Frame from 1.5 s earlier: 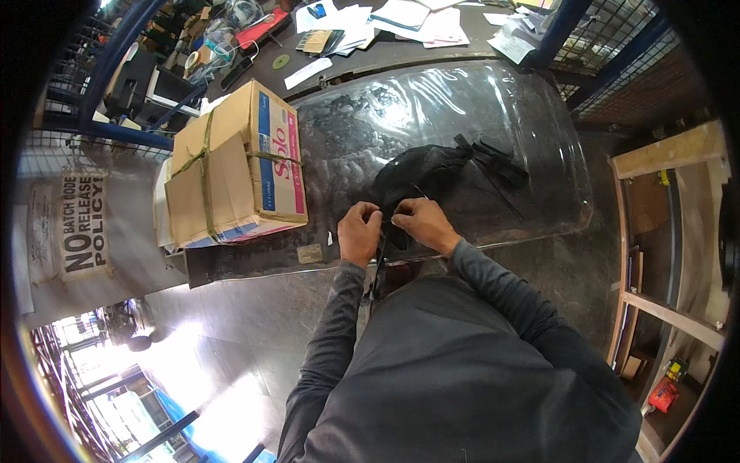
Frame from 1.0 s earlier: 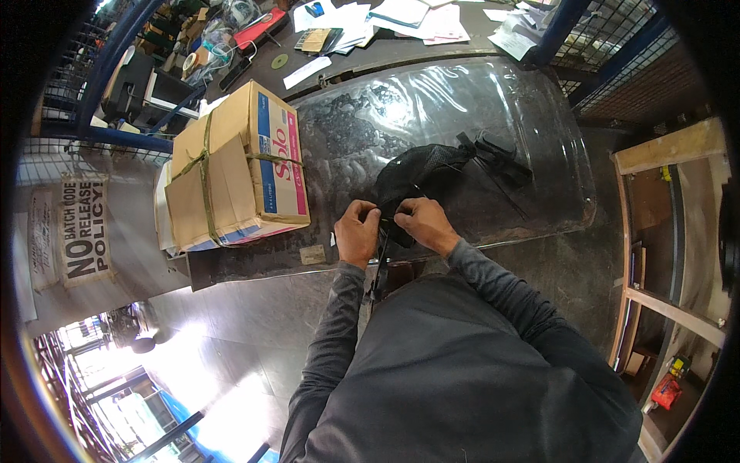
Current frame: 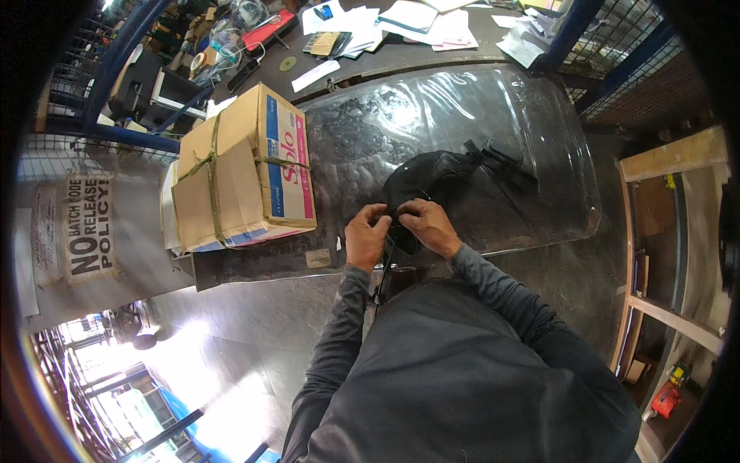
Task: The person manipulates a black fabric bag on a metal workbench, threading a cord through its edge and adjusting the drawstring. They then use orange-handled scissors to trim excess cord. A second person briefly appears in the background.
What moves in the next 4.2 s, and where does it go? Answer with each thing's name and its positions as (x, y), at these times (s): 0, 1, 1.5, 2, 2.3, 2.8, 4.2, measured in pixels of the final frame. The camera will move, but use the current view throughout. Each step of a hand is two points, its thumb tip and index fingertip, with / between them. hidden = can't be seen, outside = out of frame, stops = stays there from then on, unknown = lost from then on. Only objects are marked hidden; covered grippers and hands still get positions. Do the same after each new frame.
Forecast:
left hand: (386, 216)/(384, 209) (383, 211)/(386, 208) (388, 210)/(392, 210) (358, 205)/(364, 208) (378, 213)/(382, 208) (403, 224)/(407, 222) (409, 240)/(409, 238)
right hand: (404, 218)/(400, 212) (405, 220)/(404, 218) (403, 217)/(404, 215) (428, 225)/(418, 225) (434, 232)/(426, 229) (423, 224)/(418, 226) (419, 237)/(418, 238)

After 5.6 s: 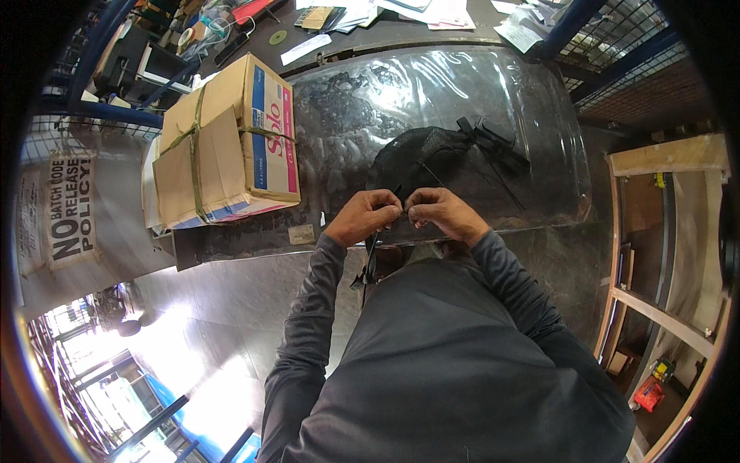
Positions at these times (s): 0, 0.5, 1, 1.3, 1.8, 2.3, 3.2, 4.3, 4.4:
black fabric bag: (416, 160) (417, 159) (417, 156) (419, 154) (418, 156) (416, 156) (405, 164) (398, 152) (399, 152)
left hand: (398, 211)/(399, 215) (401, 211)/(402, 214) (401, 206)/(401, 204) (399, 206)/(399, 200) (390, 204)/(389, 196) (383, 199)/(383, 193) (379, 229)/(363, 210) (387, 192)/(384, 183) (387, 193)/(384, 183)
right hand: (411, 213)/(407, 211) (414, 213)/(409, 214) (411, 206)/(409, 202) (412, 206)/(410, 209) (423, 211)/(423, 213) (424, 207)/(425, 210) (441, 157)/(436, 143) (393, 186)/(386, 180) (394, 187)/(385, 180)

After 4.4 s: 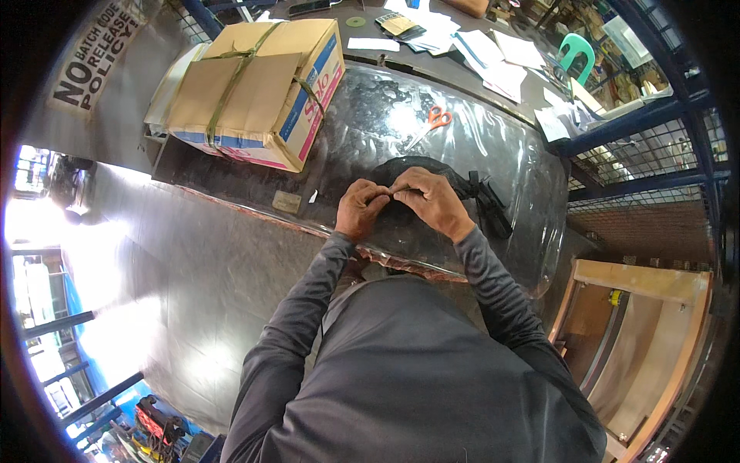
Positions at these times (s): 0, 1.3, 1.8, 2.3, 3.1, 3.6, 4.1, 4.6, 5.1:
black fabric bag: (416, 169) (403, 184) (403, 183) (419, 177) (396, 185) (399, 184) (402, 182) (403, 188) (413, 184)
left hand: (386, 199)/(386, 190) (353, 215)/(347, 192) (364, 201)/(359, 192) (375, 199)/(373, 185) (363, 211)/(355, 193) (356, 206)/(354, 199) (361, 208)/(354, 184) (353, 219)/(351, 209) (354, 225)/(349, 213)
right hand: (401, 196)/(396, 186) (439, 200)/(449, 177) (436, 192)/(439, 180) (372, 208)/(368, 199) (426, 196)/(428, 176) (433, 188)/(435, 179) (437, 189)/(442, 179) (451, 195)/(454, 187) (477, 235)/(486, 229)

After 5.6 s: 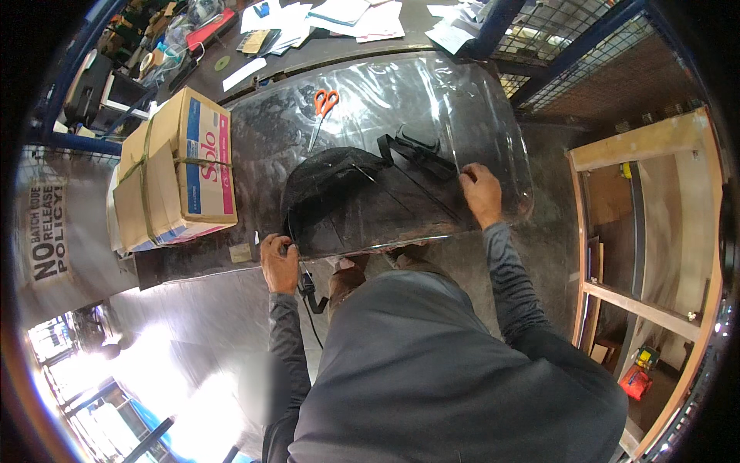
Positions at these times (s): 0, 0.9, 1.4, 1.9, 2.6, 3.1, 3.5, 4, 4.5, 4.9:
black fabric bag: (330, 181) (326, 184) (314, 188) (314, 188) (317, 184) (315, 186) (312, 186) (318, 183) stops
thin black cord: (451, 169) (461, 182) (389, 235) (329, 262) (325, 251) (319, 239) (328, 251) (328, 246) (326, 242) (325, 241)
left hand: (294, 249)/(286, 240) (287, 249)/(281, 240) (326, 255)/(324, 244) (325, 261)/(327, 259) (302, 235)/(298, 226) (295, 233)/(293, 225) (304, 243)/(305, 239) (301, 232)/(298, 227) stops
right hand: (462, 176)/(465, 170) (466, 175)/(456, 168) (395, 232)/(395, 232) (342, 270)/(342, 267) (321, 245)/(323, 246) (317, 240)/(318, 237) (314, 247)/(316, 244) (318, 236)/(324, 236) (314, 229)/(320, 230) (312, 228)/(320, 226)

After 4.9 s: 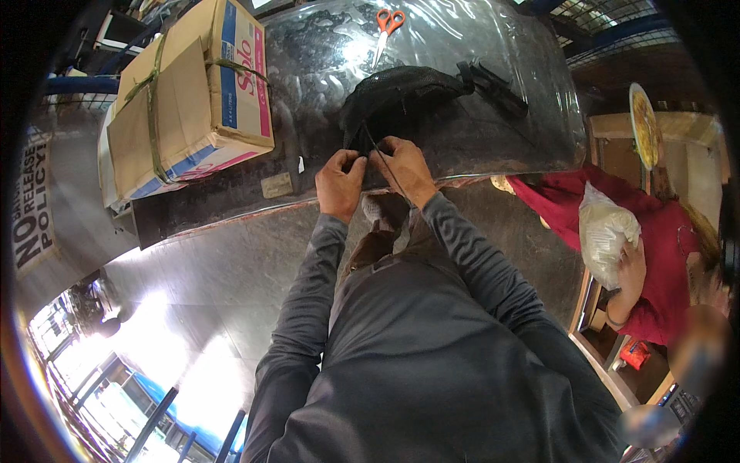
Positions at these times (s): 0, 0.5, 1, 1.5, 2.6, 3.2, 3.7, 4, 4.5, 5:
thin black cord: (388, 169) (389, 163) (392, 158) (390, 158) (394, 158) (395, 157) (393, 156) (391, 156) (408, 158) (409, 151)
left hand: (360, 159)/(356, 156) (357, 148)/(358, 151) (339, 157)/(342, 157) (345, 150)/(339, 143) (345, 144)/(343, 138) (343, 144)/(341, 138) (342, 143)/(342, 138) (343, 142)/(343, 136) (331, 135)/(331, 136) (321, 143)/(323, 142)
right hand: (375, 152)/(380, 153) (371, 151)/(372, 155) (372, 168)/(371, 151) (367, 155)/(369, 152) (363, 148)/(368, 144) (365, 146)/(368, 142) (364, 146)/(370, 146) (361, 148)/(365, 144) (413, 163)/(415, 146) (412, 160)/(409, 154)

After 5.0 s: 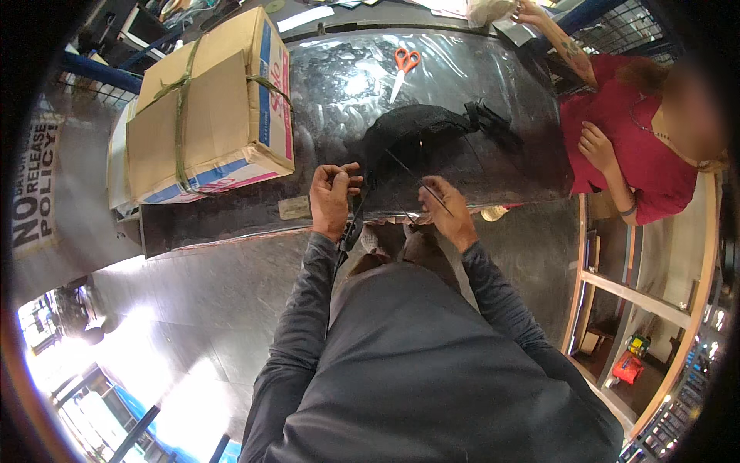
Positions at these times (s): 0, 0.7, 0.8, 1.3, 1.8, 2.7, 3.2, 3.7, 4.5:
thin black cord: (421, 183) (410, 174) (415, 177) (409, 182) (409, 178) (417, 181) (418, 182) (410, 171) (414, 180)
left hand: (342, 171)/(343, 170) (325, 170)/(327, 170) (321, 170)/(323, 170) (365, 194)/(370, 186) (362, 196)/(352, 182) (367, 182)/(365, 177) (368, 179)/(366, 172) (353, 178)/(348, 167) (359, 166)/(358, 160)
right hand: (424, 191)/(421, 185) (393, 196)/(390, 194) (390, 193)/(386, 189) (394, 196)/(386, 191) (394, 195)/(390, 191) (401, 185)/(397, 185) (401, 189)/(397, 186) (404, 189)/(400, 184) (417, 186)/(420, 184)

